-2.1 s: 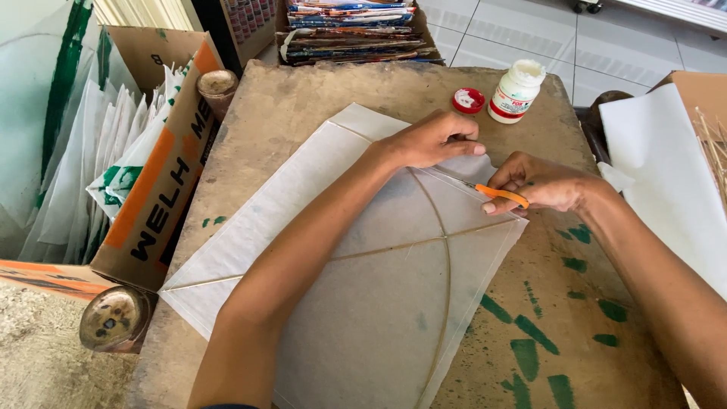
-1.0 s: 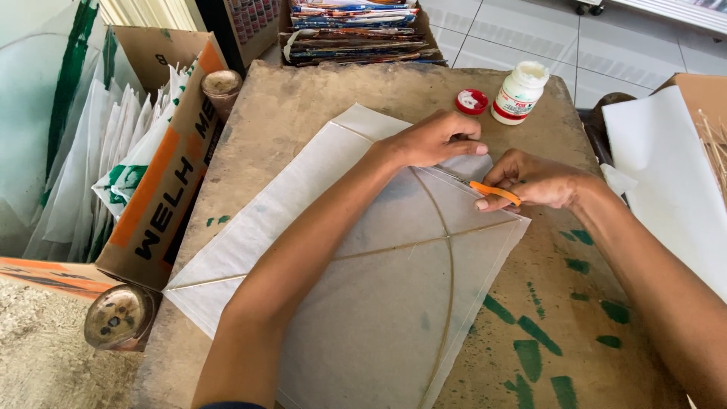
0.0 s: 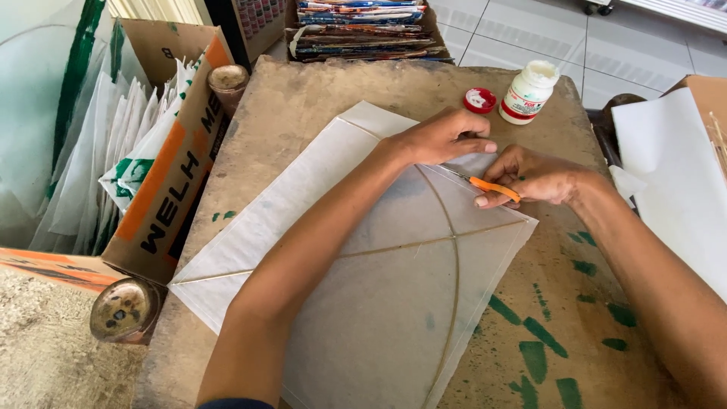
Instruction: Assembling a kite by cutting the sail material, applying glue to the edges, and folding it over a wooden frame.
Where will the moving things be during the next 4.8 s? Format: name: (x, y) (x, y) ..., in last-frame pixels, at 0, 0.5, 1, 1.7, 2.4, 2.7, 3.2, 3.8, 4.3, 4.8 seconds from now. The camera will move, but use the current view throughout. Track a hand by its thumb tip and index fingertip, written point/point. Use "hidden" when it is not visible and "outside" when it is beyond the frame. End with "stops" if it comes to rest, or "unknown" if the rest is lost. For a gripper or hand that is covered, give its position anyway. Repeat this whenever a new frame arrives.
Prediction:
orange-handled scissors: (475, 182) (473, 187) (482, 182) (505, 189) (497, 201) (483, 196) (477, 196) (475, 197) stops
white translucent kite with wooden frame: (373, 252) (367, 254) (368, 254) (383, 283) (386, 286) stops
white sail paper offcut: hidden (460, 154) (460, 154) (460, 154) (482, 170) (471, 167) (468, 168) stops
left hand: (492, 146)/(476, 151) (441, 125)/(432, 118) (408, 170)/(412, 170) (426, 188)/(414, 187) (464, 154)/(448, 158) stops
right hand: (478, 207)/(486, 206) (479, 214)/(482, 208) (483, 205)/(487, 201) (507, 213)/(526, 213) (505, 229)/(527, 222) (488, 225)/(513, 218) (485, 221)/(489, 216) (479, 223)/(488, 210) stops

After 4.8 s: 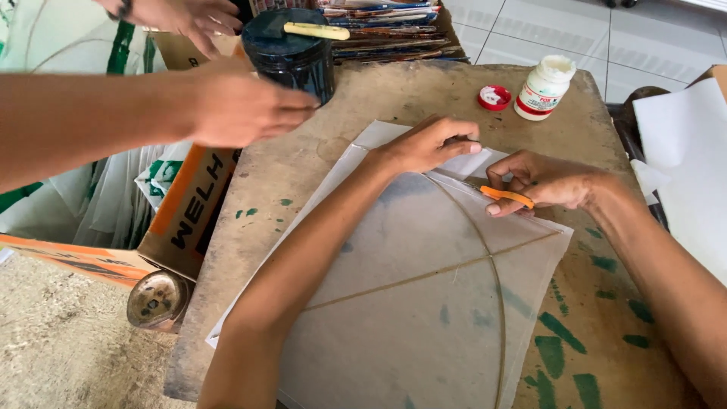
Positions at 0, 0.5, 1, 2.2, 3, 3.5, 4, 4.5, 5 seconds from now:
orange-handled scissors: (485, 190) (486, 191) (484, 190) (480, 190) (474, 186) (471, 186) (465, 181) stops
white sail paper offcut: (476, 162) (470, 164) (466, 163) (470, 159) (459, 162) (457, 162) (455, 159) (452, 159) (436, 151)
left hand: (479, 147)/(466, 152) (480, 148)/(462, 152) (480, 148)/(459, 152) (474, 145)/(483, 142) (476, 148)/(475, 151) (478, 146)/(458, 152) (474, 146)/(482, 143) (474, 147)/(484, 140) (448, 119)/(437, 142)
right hand: (492, 215)/(502, 204) (489, 218)/(519, 197) (487, 216)/(517, 195) (484, 215)/(496, 202) (475, 212)/(490, 198) (472, 213)/(500, 197) (464, 205)/(480, 194) stops

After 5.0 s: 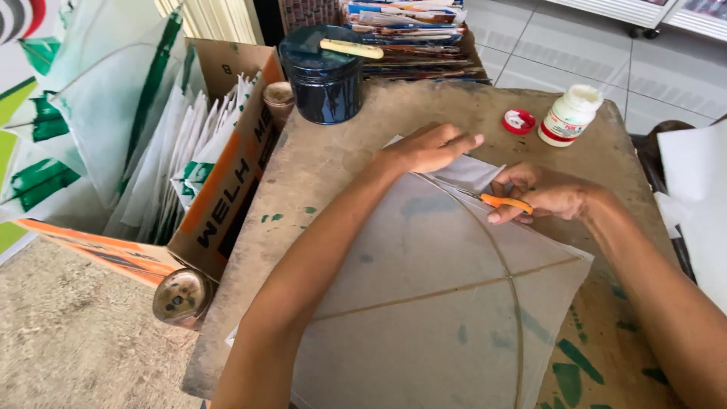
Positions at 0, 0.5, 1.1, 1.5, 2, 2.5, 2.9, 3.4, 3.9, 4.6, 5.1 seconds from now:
orange-handled scissors: (485, 198) (485, 197) (475, 195) (476, 194) (477, 195) (467, 189) (468, 190) (463, 185) (463, 185) (457, 182) (465, 185)
white sail paper offcut: (471, 173) (470, 169) (468, 167) (468, 165) (468, 167) (464, 164) (467, 163) (465, 158) (465, 157) stops
left hand: (476, 140)/(461, 161) (475, 147)/(442, 145) (470, 147)/(445, 148) (471, 143)/(446, 146) (471, 144)/(445, 146) (470, 143)/(445, 145) (469, 141)/(444, 145) (470, 142)/(445, 144) (469, 142)/(445, 145) (469, 141)/(444, 144) (466, 124)/(438, 141)
right hand: (489, 226)/(499, 213) (485, 223)/(506, 214) (474, 223)/(477, 205) (476, 222)/(478, 205) (478, 222)/(481, 207) (468, 214)/(462, 192) (472, 217)/(460, 190) (465, 210)/(460, 190) (465, 212)/(465, 191) (459, 208)/(464, 191) (467, 211)/(469, 192)

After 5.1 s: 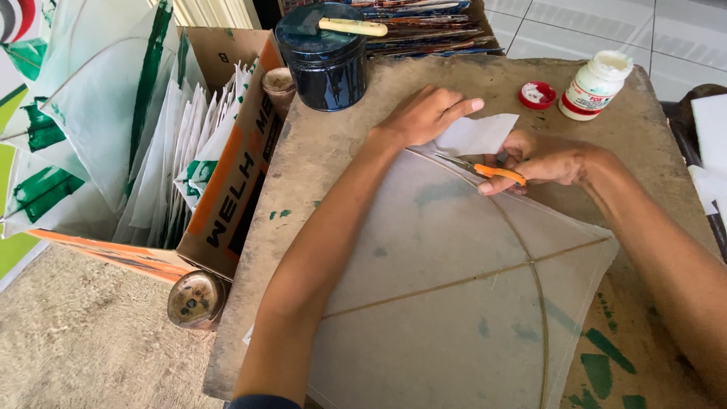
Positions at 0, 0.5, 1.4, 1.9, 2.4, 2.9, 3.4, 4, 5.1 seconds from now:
orange-handled scissors: (479, 169) (551, 187) (508, 180) (546, 145) (547, 138) (573, 149) (562, 161) (544, 169) (566, 157)
white translucent kite with wooden frame: (437, 287) (432, 289) (476, 336) (479, 332) (480, 332) (483, 332) (481, 326) (465, 318) (451, 317)
white sail paper offcut: (475, 134) (472, 146) (494, 178) (496, 167) (497, 156) (508, 153) (515, 151) (532, 156) (516, 168)
left hand: (479, 104)/(449, 124) (426, 137)/(438, 121) (460, 195)/(461, 194) (468, 176)/(465, 164) (492, 164)/(495, 144) (503, 147)/(506, 142) (505, 136)/(523, 131) (530, 145)/(546, 139) (520, 154)/(512, 141)
right hand: (483, 197)/(483, 177) (546, 218)/(534, 201) (506, 218)/(508, 194) (502, 168)/(530, 163) (501, 164)/(526, 154) (511, 151)/(537, 159) (514, 173)/(535, 173) (529, 200)/(532, 178) (522, 181)/(550, 167)

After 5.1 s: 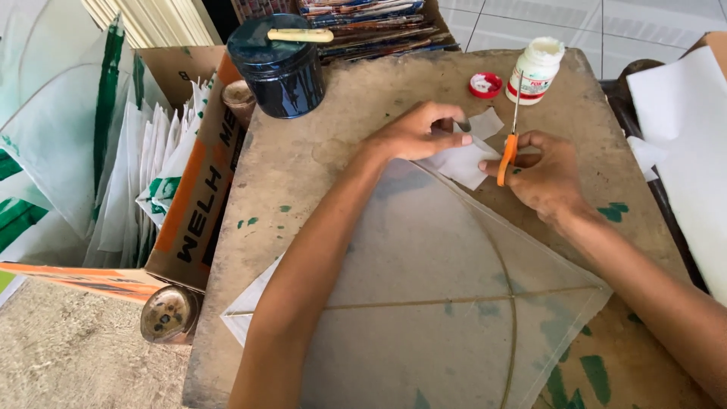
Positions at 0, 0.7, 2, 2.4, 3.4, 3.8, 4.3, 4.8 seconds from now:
orange-handled scissors: (512, 139) (519, 188) (466, 180) (463, 180) (456, 174) (450, 172) (452, 174) (446, 169)
white sail paper offcut: (468, 153) (468, 159) (463, 151) (463, 151) (460, 148) (459, 146) (457, 146) (458, 137)
left hand: (468, 140)/(462, 129) (473, 145)/(459, 151) (476, 141)/(455, 149) (476, 144)/(470, 146) (477, 143)/(472, 144) (476, 141)/(472, 143) (475, 141)/(472, 143) (469, 123)/(469, 129)
right hand: (476, 165)/(500, 150) (500, 214)/(514, 217) (459, 205)/(490, 198) (459, 207)/(485, 196) (449, 203)/(478, 192) (444, 202)/(475, 190) (448, 205)/(475, 190) (440, 199)/(468, 187)

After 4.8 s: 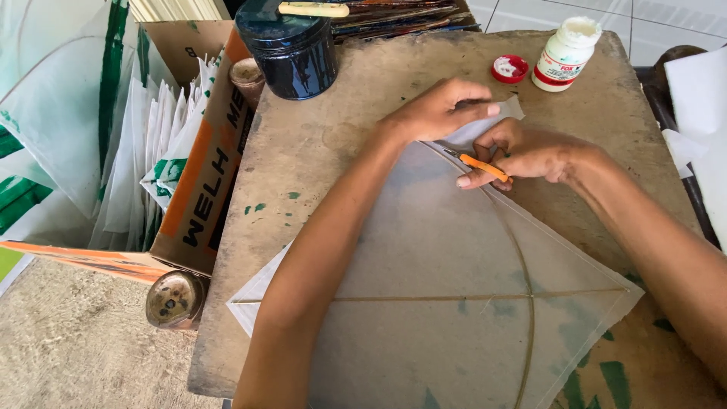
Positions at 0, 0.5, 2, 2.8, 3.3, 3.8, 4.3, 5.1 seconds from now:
orange-handled scissors: (466, 159) (468, 158) (460, 153) (452, 149) (449, 146) (447, 143) (471, 136) (602, 104)
white sail paper offcut: (479, 125) (474, 115) (472, 112) (469, 109) (469, 105) (469, 105) (465, 92) (578, 108)
left hand: (493, 110)/(492, 116) (441, 106)/(442, 108) (460, 105)/(462, 109) (459, 104)/(456, 112) (460, 106)/(467, 99) (460, 107)/(468, 99) (432, 77)/(440, 82) (582, 105)/(593, 107)
right hand: (457, 191)/(489, 179) (459, 188)/(497, 179) (455, 183)/(484, 173) (448, 179)/(476, 170) (445, 182)/(470, 169) (442, 174)/(465, 163) (467, 166)/(492, 154) (555, 124)/(569, 112)

